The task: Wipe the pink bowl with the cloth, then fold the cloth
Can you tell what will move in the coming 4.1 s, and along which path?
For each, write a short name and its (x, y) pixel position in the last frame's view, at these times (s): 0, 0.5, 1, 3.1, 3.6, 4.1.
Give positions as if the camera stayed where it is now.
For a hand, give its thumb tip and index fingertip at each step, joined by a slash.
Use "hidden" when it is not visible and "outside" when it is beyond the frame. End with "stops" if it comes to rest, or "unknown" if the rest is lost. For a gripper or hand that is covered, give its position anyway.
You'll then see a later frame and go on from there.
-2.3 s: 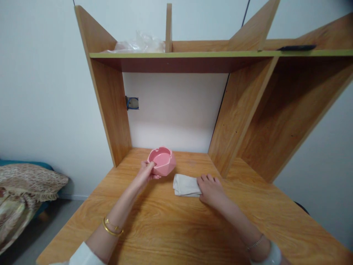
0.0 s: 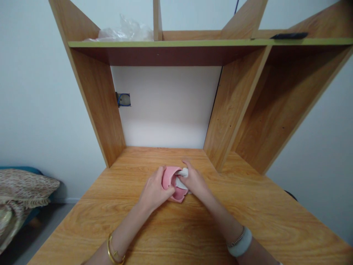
pink faceted bowl: (173, 183) (173, 169) (173, 173) (174, 177) (171, 175) (173, 171)
light grey cloth: (182, 180) (184, 179) (183, 182) (184, 180) (184, 183) (184, 189)
left hand: (170, 186)/(170, 172) (177, 185)/(163, 162) (177, 186)/(166, 163) (175, 189)/(166, 163) (172, 181)/(157, 161) (175, 184)/(163, 163)
right hand: (180, 176)/(181, 163) (182, 170)/(181, 163) (179, 174)/(189, 158) (183, 173)/(194, 155) (184, 174)/(187, 158) (178, 176)/(185, 161)

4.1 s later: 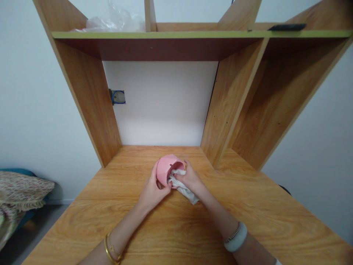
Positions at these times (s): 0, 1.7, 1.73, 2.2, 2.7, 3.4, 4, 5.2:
pink faceted bowl: (169, 169) (169, 168) (169, 169) (168, 177) (168, 169) (170, 181) (168, 167) (167, 173)
light grey cloth: (181, 186) (183, 188) (183, 188) (179, 182) (182, 185) (179, 182) (183, 188) (177, 174)
left hand: (171, 182)/(159, 161) (172, 183)/(163, 168) (172, 183)/(163, 168) (165, 188)/(161, 167) (173, 181)/(157, 162) (169, 191)/(164, 164) (173, 182)/(157, 163) (168, 184)/(158, 163)
right hand: (175, 174)/(182, 159) (174, 172)/(181, 159) (175, 172)/(184, 158) (178, 173)/(183, 154) (178, 171)/(182, 158) (182, 175)/(181, 154) (176, 172)/(180, 160) (178, 166)/(185, 147)

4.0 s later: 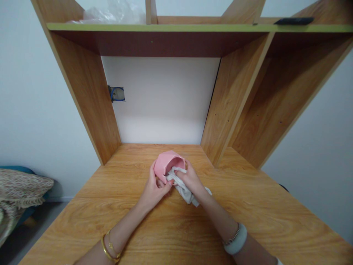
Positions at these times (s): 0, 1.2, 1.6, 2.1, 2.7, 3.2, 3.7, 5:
pink faceted bowl: (168, 166) (166, 172) (157, 165) (158, 164) (178, 158) (205, 165) stops
light grey cloth: (183, 186) (178, 173) (189, 178) (173, 190) (173, 190) (173, 190) (173, 190) (188, 194)
left hand: (173, 180)/(157, 161) (168, 182)/(158, 162) (150, 167)/(152, 172) (151, 166)/(152, 172) (154, 166)/(156, 160) (158, 169)/(159, 168) (163, 172)/(162, 171) (155, 184)/(162, 179)
right hand: (176, 171)/(180, 158) (178, 165)/(185, 146) (187, 165)/(190, 165) (175, 168)/(175, 170) (190, 158)/(185, 153) (217, 165)/(216, 159) (217, 164)/(221, 161) (207, 204)/(207, 192)

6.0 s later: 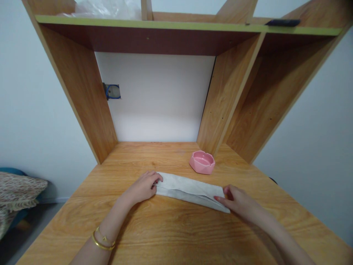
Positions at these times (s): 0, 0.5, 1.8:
light grey cloth: (190, 191) (194, 189) (198, 185)
left hand: (153, 188)/(162, 185) (166, 200)/(184, 194) (154, 183)/(159, 188)
right hand: (217, 196)/(226, 200) (215, 182)/(220, 177) (210, 181)/(214, 175)

